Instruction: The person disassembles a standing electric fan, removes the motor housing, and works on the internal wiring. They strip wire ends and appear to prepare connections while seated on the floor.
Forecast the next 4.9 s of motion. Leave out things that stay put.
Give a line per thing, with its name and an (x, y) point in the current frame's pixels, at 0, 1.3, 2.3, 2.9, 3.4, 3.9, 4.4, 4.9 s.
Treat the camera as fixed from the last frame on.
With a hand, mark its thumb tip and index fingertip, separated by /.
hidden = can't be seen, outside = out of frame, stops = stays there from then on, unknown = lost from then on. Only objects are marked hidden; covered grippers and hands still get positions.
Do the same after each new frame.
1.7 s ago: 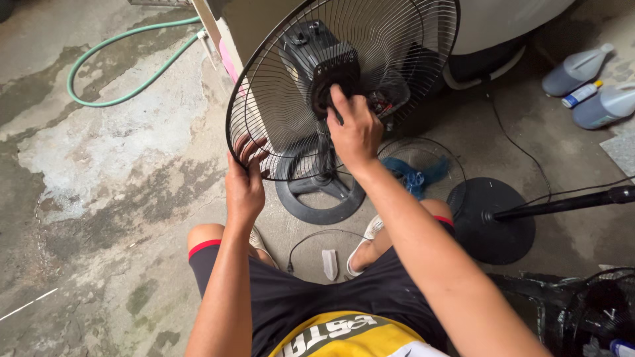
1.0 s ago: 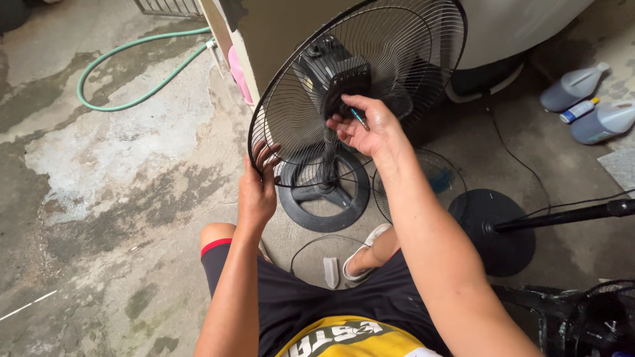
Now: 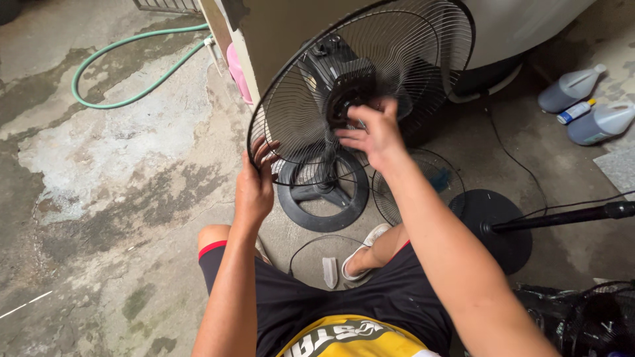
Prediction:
right hand: (355, 115)/(372, 106) (334, 114)/(358, 104) (337, 107)/(360, 100) (342, 100)/(351, 102) (359, 97)/(364, 105) (345, 110)/(362, 112) (350, 116)/(360, 97) (346, 116)/(360, 121)

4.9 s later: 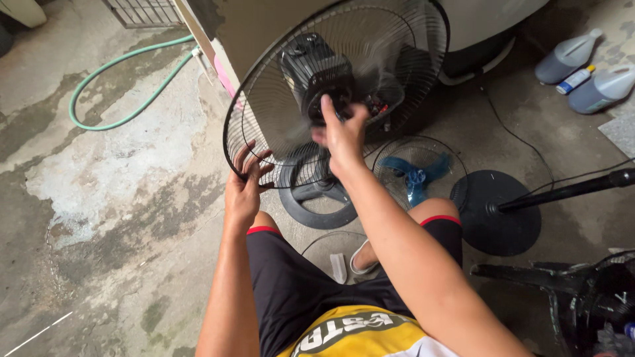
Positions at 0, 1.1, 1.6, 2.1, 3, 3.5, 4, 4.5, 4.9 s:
black wire rear fan grille: (335, 95) (330, 98) (335, 101) (346, 106) (492, 177) (438, 173) (412, 175) stops
standing fan with spoked base: (321, 158) (321, 158) (321, 158) (321, 158) (321, 158) (321, 158) (321, 158) (317, 140) (292, 169)
black plastic motor housing: (307, 56) (307, 56) (307, 56) (307, 56) (307, 56) (307, 56) (307, 56) (306, 50) (251, 107)
black grille lock nut: (332, 105) (328, 108) (333, 114) (340, 116) (507, 280) (438, 230) (436, 211) (435, 193) (435, 193)
left hand: (255, 160)/(252, 141) (256, 164)/(252, 146) (260, 167)/(256, 148) (266, 172)/(263, 153) (413, 181)/(409, 178) (290, 235)/(279, 229) (288, 198)/(264, 175) (323, 134)/(319, 124) (296, 146)/(287, 143)
right hand: (325, 108)/(341, 111) (345, 102)/(340, 99) (320, 105)/(348, 89) (323, 134)/(330, 125) (514, 269)/(519, 263) (443, 214)/(441, 212) (449, 213)/(445, 220) (473, 215)/(469, 212) (461, 201)/(459, 197)

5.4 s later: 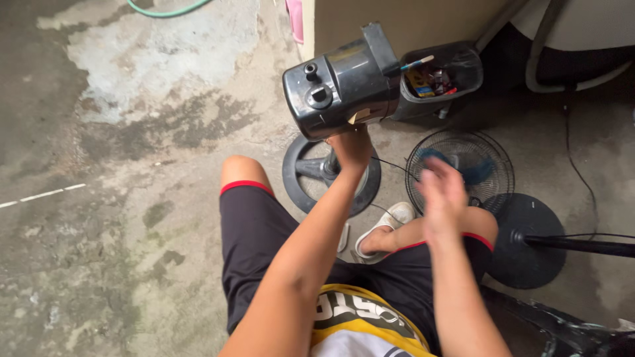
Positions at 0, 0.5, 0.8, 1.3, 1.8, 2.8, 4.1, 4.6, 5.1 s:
standing fan with spoked base: (337, 149) (358, 132) (362, 130) (351, 123) (353, 119) (345, 122) (346, 129) stops
black plastic motor housing: (337, 89) (357, 70) (379, 82) (376, 71) (387, 48) (373, 56) (375, 49) (369, 46) (358, 52)
round black speed dial: (319, 96) (319, 96) (319, 96) (319, 96) (319, 96) (319, 96) (387, 69) (388, 67) (380, 70)
left hand: (360, 123)/(352, 121) (282, 63)/(326, 59) (310, 73)/(328, 57) (315, 100)/(318, 81) (352, 134)/(343, 37) (363, 80)/(352, 26) (375, 104)/(367, 47) (377, 100)/(367, 56) (378, 93)/(373, 59)
right hand: (427, 173)/(434, 160) (379, 105)/(394, 84) (418, 81)/(405, 68) (409, 70)/(381, 60) (368, 136)/(417, 33) (373, 100)/(411, 32) (357, 70)/(373, 55) (355, 65)/(376, 51) (361, 72)/(360, 60)

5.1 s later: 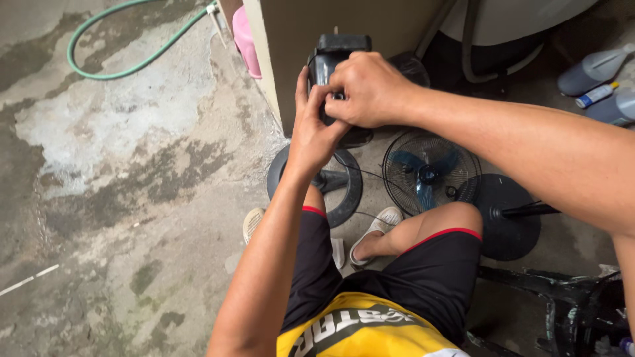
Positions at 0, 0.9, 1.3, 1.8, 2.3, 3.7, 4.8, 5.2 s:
standing fan with spoked base: (322, 154) (327, 150) (327, 150) (335, 149) (335, 139) (322, 154) (322, 154) (324, 172)
black plastic motor housing: (325, 84) (332, 87) (346, 84) (368, 89) (353, 99) (338, 106) (338, 106) (337, 120)
round black speed dial: (345, 96) (345, 94) (369, 68) hidden hidden outside hidden hidden
small black oscillation knob: hidden hidden (336, 90) (362, 98) hidden outside hidden hidden
left hand: (350, 116)/(338, 88) (353, 113)/(337, 82) (347, 94)/(326, 90) (354, 78)/(338, 103) outside/(335, 2) outside outside (304, 108)/(289, 79)
right hand: (331, 101)/(326, 90) (334, 110)/(336, 95) (354, 75)/(358, 57) (371, 94)/(362, 75) (358, 97)/(349, 78) outside (409, 34)/(411, 28) (359, 122)/(372, 100)

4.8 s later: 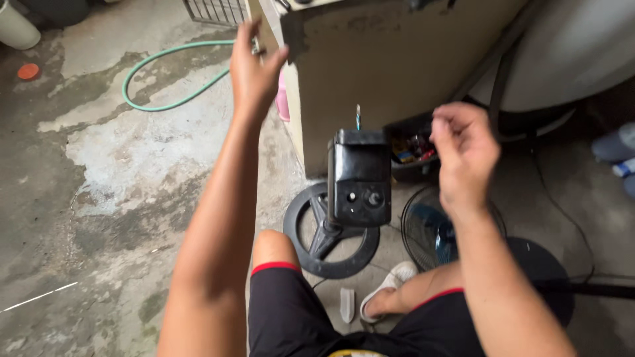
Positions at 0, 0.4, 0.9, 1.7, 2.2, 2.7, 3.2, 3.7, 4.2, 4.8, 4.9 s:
standing fan with spoked base: (337, 220) (338, 230) (348, 212) (348, 212) (348, 212) (348, 212) (348, 212) (342, 231) (346, 233) (340, 221) (341, 218)
black plastic motor housing: (359, 186) (359, 193) (381, 186) (381, 186) (381, 186) (381, 186) (381, 186) (391, 207) (392, 205) (388, 229) (391, 245)
small black oscillation knob: hidden hidden hidden hidden (243, 231) outside outside hidden hidden hidden hidden
left hand: (286, 48)/(259, 16) (328, 174)/(317, 144) (227, 211)/(223, 211) (231, 224)/(220, 219) (210, 218)/(196, 218) (245, 230)/(233, 218) (315, 185)/(302, 161) (443, 160)/(439, 144) (432, 156)/(431, 144) (435, 151)/(432, 135) (436, 151)/(434, 135)
right hand: (436, 124)/(438, 118) (380, 195)/(393, 171) (337, 266)/(336, 261) (287, 248)/(291, 250) (243, 236)/(248, 226) outside outside (428, 223)/(433, 208) (427, 226)/(424, 198) (433, 252)/(426, 221) (428, 274)/(428, 235)

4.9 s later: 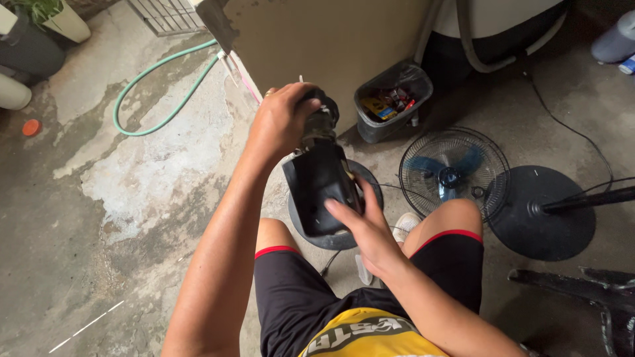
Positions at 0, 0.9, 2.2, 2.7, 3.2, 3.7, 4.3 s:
standing fan with spoked base: (319, 178) (298, 183) (307, 173) (298, 161) (280, 156) (284, 158) (292, 157)
black plastic motor housing: (322, 190) (470, 225) (439, 216) (487, 221) outside outside outside
left hand: (315, 100)/(312, 85) (312, 190)/(311, 180) (316, 166)/(286, 157) (327, 159)/(308, 149) (343, 155)/(328, 145) (319, 159)/(309, 149) (311, 172)/(299, 159)
right hand: (334, 206)/(347, 174) (490, 242)/(476, 217) (459, 233)/(457, 204) (513, 249)/(491, 225) outside outside outside

